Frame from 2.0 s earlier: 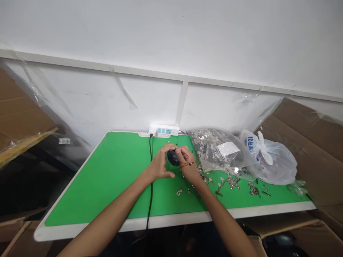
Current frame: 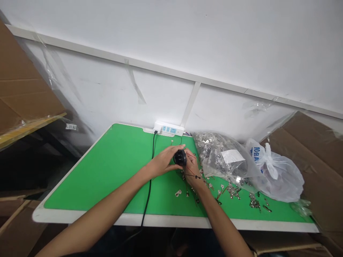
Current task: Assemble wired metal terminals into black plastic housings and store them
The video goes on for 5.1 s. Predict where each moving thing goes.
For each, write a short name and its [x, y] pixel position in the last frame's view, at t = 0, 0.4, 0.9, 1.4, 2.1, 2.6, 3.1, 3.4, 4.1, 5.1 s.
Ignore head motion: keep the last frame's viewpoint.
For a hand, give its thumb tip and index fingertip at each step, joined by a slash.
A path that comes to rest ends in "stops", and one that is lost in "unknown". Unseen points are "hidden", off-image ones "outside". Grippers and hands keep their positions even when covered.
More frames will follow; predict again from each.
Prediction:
black plastic housing: [180, 158] [180, 158] [180, 158] [176, 147] [172, 150] [170, 151] [171, 146] [172, 149] [173, 153] [172, 152]
black power cable: [147, 198] [147, 198] [147, 198] [147, 198] [147, 198] [147, 198] [147, 198] [147, 198] [147, 198] [130, 220]
metal terminal with black wire: [192, 176] [192, 176] [191, 177] [183, 152] hidden hidden hidden hidden hidden hidden
left hand: [182, 169]/[186, 147] [182, 168]/[186, 147] [182, 169]/[186, 148] [180, 154]/[179, 138] [171, 142]/[177, 148] [170, 142]/[174, 146] [178, 147]/[178, 139] [179, 149]/[180, 141] [179, 147]/[184, 146] [176, 146]/[182, 147]
right hand: [182, 152]/[181, 159] [182, 151]/[181, 158] [183, 152]/[179, 158] [185, 146]/[182, 153] [180, 153]/[175, 148] [175, 160]/[169, 152] [215, 182]/[210, 172] [228, 219]/[224, 211] outside/[143, 239] [121, 244]/[124, 255]

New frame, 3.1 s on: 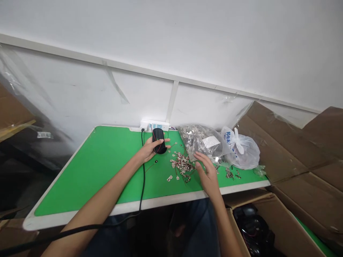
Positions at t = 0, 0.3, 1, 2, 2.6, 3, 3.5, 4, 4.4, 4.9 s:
black plastic housing: [159, 141] [159, 143] [161, 146] [160, 146] [155, 140] [157, 141] [157, 141] [153, 150] stops
black power cable: [143, 190] [143, 190] [143, 190] [128, 208] [131, 200] [133, 195] stops
metal terminal with red wire: hidden hidden hidden hidden hidden hidden [179, 157] [161, 130] [158, 134] [157, 136]
left hand: [165, 140]/[164, 134] [166, 142]/[166, 135] [165, 140]/[170, 139] [163, 140]/[169, 140] [151, 130]/[162, 132] [153, 131]/[163, 135] [155, 132]/[162, 136] [157, 135]/[158, 135] stops
right hand: [196, 163]/[193, 156] [210, 190]/[207, 185] [139, 237]/[143, 220] [124, 226]/[128, 233] [114, 247]/[126, 201] [181, 159]/[179, 161] [181, 158]/[179, 158] [162, 126]/[164, 127] [157, 136]/[157, 133] [158, 135]/[157, 137]

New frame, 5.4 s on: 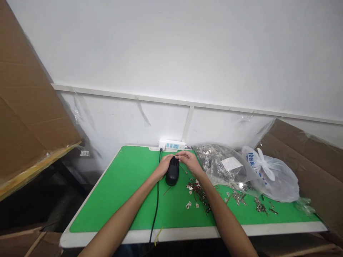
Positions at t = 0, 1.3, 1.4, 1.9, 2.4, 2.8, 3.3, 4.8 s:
right hand: [177, 156]/[177, 155] [181, 153]/[182, 152] [179, 155]/[181, 152] [177, 159]/[173, 159] [177, 159]/[174, 155] [177, 159]/[175, 155] [179, 164]/[175, 160] [178, 158]/[178, 160]

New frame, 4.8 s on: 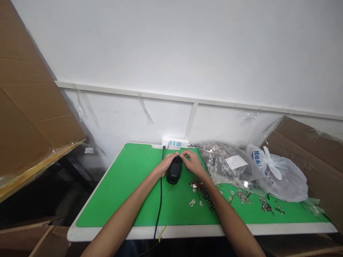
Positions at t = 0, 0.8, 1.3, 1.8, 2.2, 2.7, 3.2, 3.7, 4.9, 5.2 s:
black plastic housing: [174, 170] [174, 170] [173, 170] [172, 170] [170, 171] [178, 162] [177, 155] [180, 156] [181, 154] [180, 151]
left hand: [180, 152]/[179, 158] [180, 155]/[178, 159] [180, 155]/[176, 159] [179, 156]/[176, 159] [179, 157]/[175, 160] [174, 150]/[173, 151] [174, 150]/[177, 150] [176, 153]/[179, 151] [173, 153]/[175, 151] [174, 150]/[176, 148]
right hand: [181, 155]/[181, 158] [183, 163]/[179, 158] [182, 161]/[179, 159] [181, 162]/[178, 160] [179, 162]/[176, 161] [181, 156]/[184, 146] [177, 161]/[177, 150] [174, 162]/[172, 159] stops

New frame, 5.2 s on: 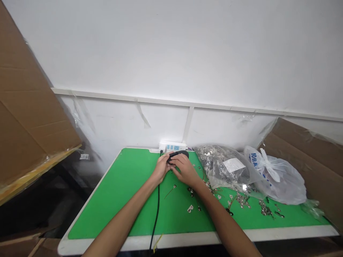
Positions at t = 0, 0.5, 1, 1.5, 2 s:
left hand: [172, 154]/[173, 152] [173, 154]/[177, 153] [177, 156]/[181, 157] [178, 162]/[174, 151] [174, 160]/[170, 152]
right hand: [172, 167]/[168, 163] [189, 151]/[185, 149] [192, 150]/[186, 154] [182, 160]/[186, 157] [177, 189]/[175, 189]

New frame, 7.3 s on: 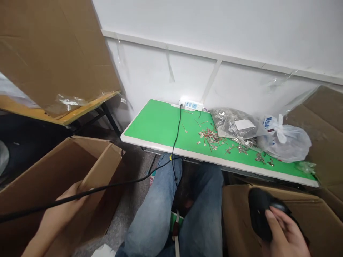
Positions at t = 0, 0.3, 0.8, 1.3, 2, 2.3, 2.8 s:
black plastic housing: [264, 213] [224, 147] [199, 110] [195, 109] [189, 105] [192, 111] [194, 115]
metal terminal with red wire: hidden hidden hidden hidden [197, 121] [204, 116] [202, 111]
left hand: [90, 187]/[86, 184] [118, 122]/[126, 120] [198, 114]/[197, 101] [199, 113]/[197, 104] [188, 101]/[191, 102] [193, 105]/[197, 109] [196, 112]/[198, 114]
right hand: [263, 208]/[269, 208] [230, 147]/[228, 139] [203, 104]/[202, 105] [208, 102]/[198, 108] [196, 121]/[196, 123] [205, 112]/[204, 113] [202, 110]/[202, 110]

